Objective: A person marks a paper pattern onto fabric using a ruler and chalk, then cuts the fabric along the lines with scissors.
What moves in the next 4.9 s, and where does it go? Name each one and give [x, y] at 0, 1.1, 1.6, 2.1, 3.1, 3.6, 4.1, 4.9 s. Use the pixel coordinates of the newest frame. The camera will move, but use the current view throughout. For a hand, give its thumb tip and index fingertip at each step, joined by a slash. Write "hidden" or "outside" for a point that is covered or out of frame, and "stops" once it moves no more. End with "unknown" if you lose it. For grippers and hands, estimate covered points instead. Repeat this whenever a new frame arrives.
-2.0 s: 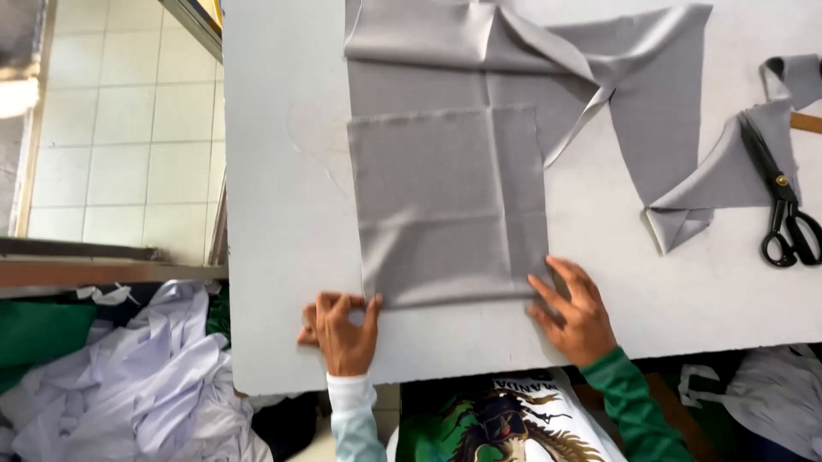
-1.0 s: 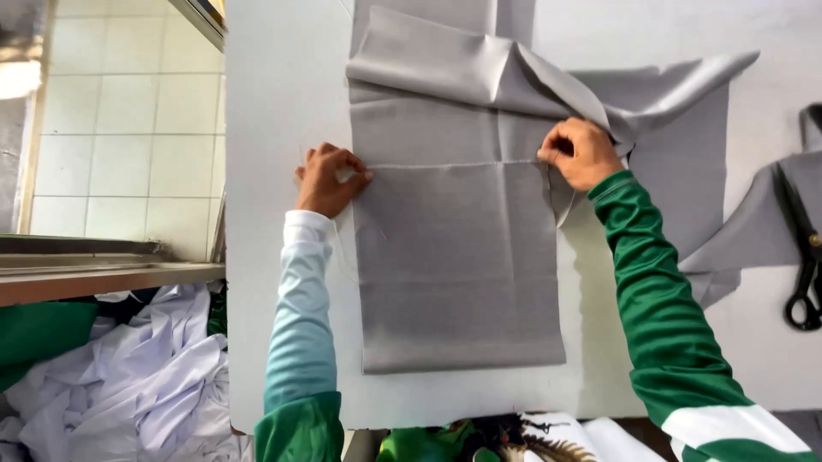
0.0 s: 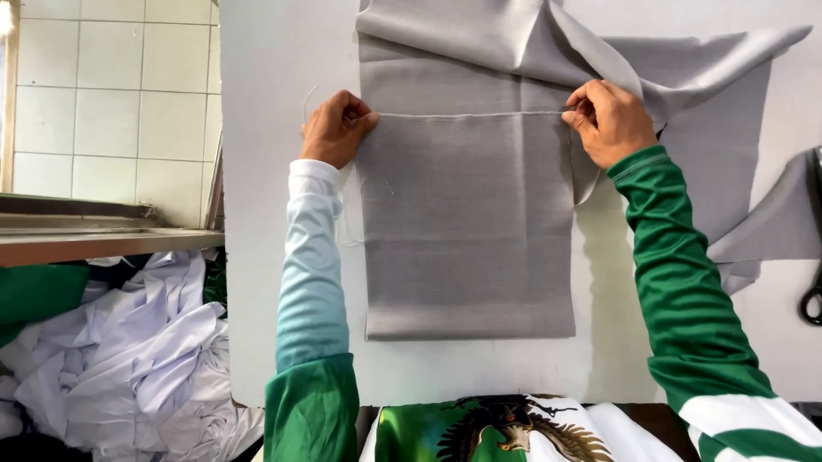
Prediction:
large grey fabric piece: [495, 139] [526, 134] stops
left hand: [376, 117]/[364, 119] [224, 195]/[213, 193] outside outside outside outside outside outside
right hand: [570, 113]/[575, 109] [626, 299]/[651, 279] [665, 343]/[676, 324] outside unknown

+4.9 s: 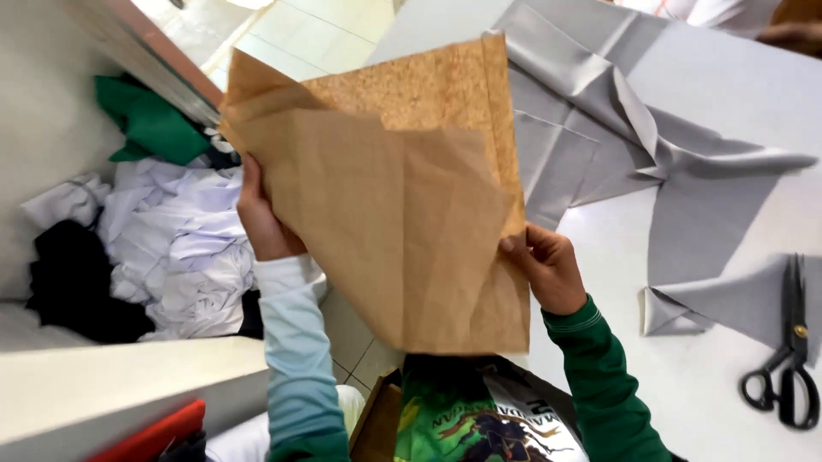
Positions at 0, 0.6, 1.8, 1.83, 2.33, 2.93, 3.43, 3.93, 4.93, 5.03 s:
brown paper pattern: [392, 199] [370, 85] [206, 83] [209, 86] [269, 99] [309, 80] [388, 33] [452, 75] [407, 100] [405, 99]
left hand: [252, 143]/[276, 130] outside [122, 111]/[113, 108] [132, 114]/[112, 107] [260, 157]/[259, 128] [185, 118]/[190, 124] [332, 104]/[316, 108] [372, 84]/[359, 75] [270, 165]/[261, 168] [269, 168]/[261, 169]
right hand: [499, 241]/[497, 248] [538, 215]/[538, 213] [338, 146]/[347, 122] [348, 147]/[360, 122] [395, 115]/[393, 109] [533, 137]/[530, 142] [560, 210]/[550, 200] [555, 225]/[614, 209] [530, 225]/[570, 204] [527, 228]/[566, 209]

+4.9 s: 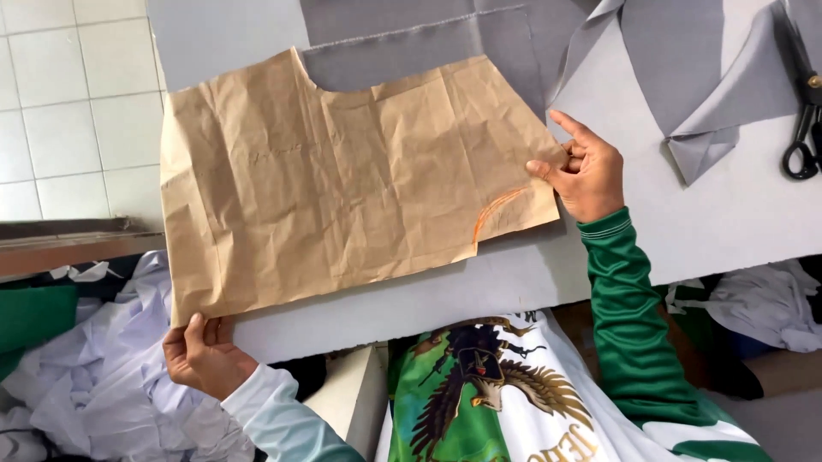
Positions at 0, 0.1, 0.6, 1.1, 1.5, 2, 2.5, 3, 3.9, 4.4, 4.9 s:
left hand: [197, 315]/[191, 327] [199, 319]/[192, 328] [196, 307]/[185, 315] [199, 311]/[192, 318] [197, 307]/[190, 315] [198, 306]/[189, 316] [197, 305]/[189, 316] [193, 304]/[187, 313] [198, 301]/[179, 310] [254, 291]/[209, 298] [417, 271]/[419, 258]
right hand: [528, 162]/[555, 109] [526, 167]/[554, 117] [531, 180]/[551, 144] [527, 182]/[559, 146] [527, 226]/[532, 212] [521, 236]/[524, 222] [517, 237]/[517, 229] stops

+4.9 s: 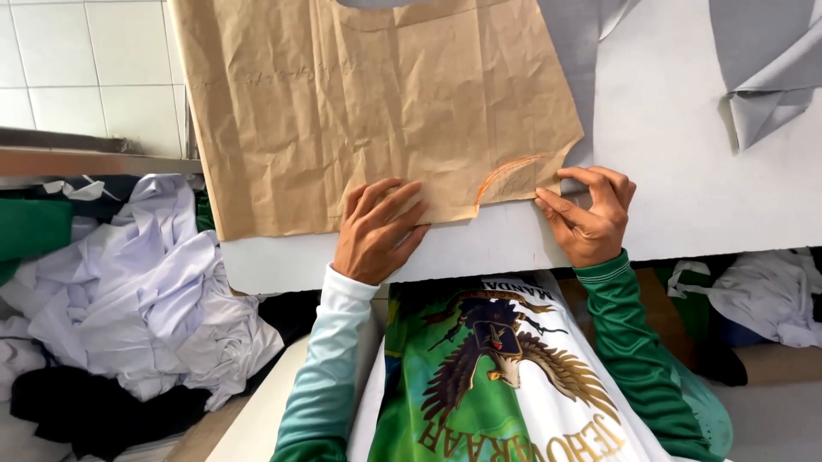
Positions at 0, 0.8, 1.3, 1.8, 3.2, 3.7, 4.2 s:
brown paper pattern: [372, 113] [369, 114] [369, 113] [370, 106] [353, 110] stops
left hand: [424, 223]/[428, 208] [417, 217]/[424, 213] [416, 216]/[423, 212] [419, 213]/[429, 211] [371, 224]/[378, 219] stops

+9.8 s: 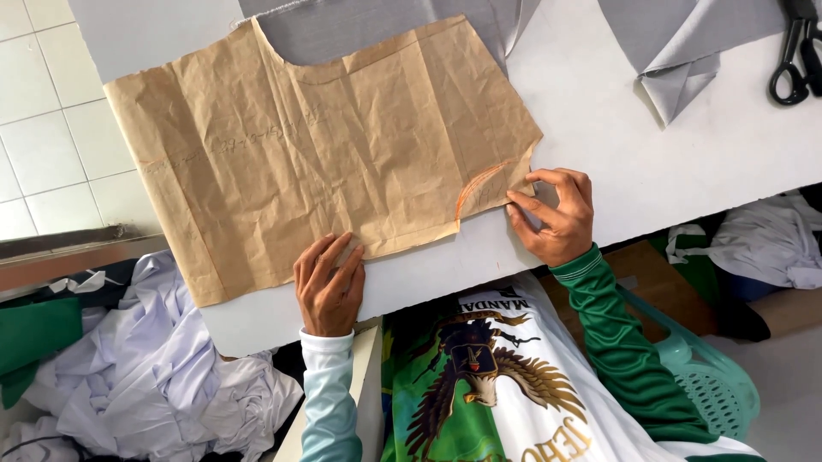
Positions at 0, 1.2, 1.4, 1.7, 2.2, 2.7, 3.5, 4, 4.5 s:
right hand: [514, 200]/[508, 192] [510, 197]/[504, 194] [511, 198]/[505, 195] [511, 199]/[505, 196] [511, 198]/[506, 198] [514, 197]/[506, 197] [513, 197]/[507, 199] [517, 196]/[511, 197] [534, 163]/[555, 145]

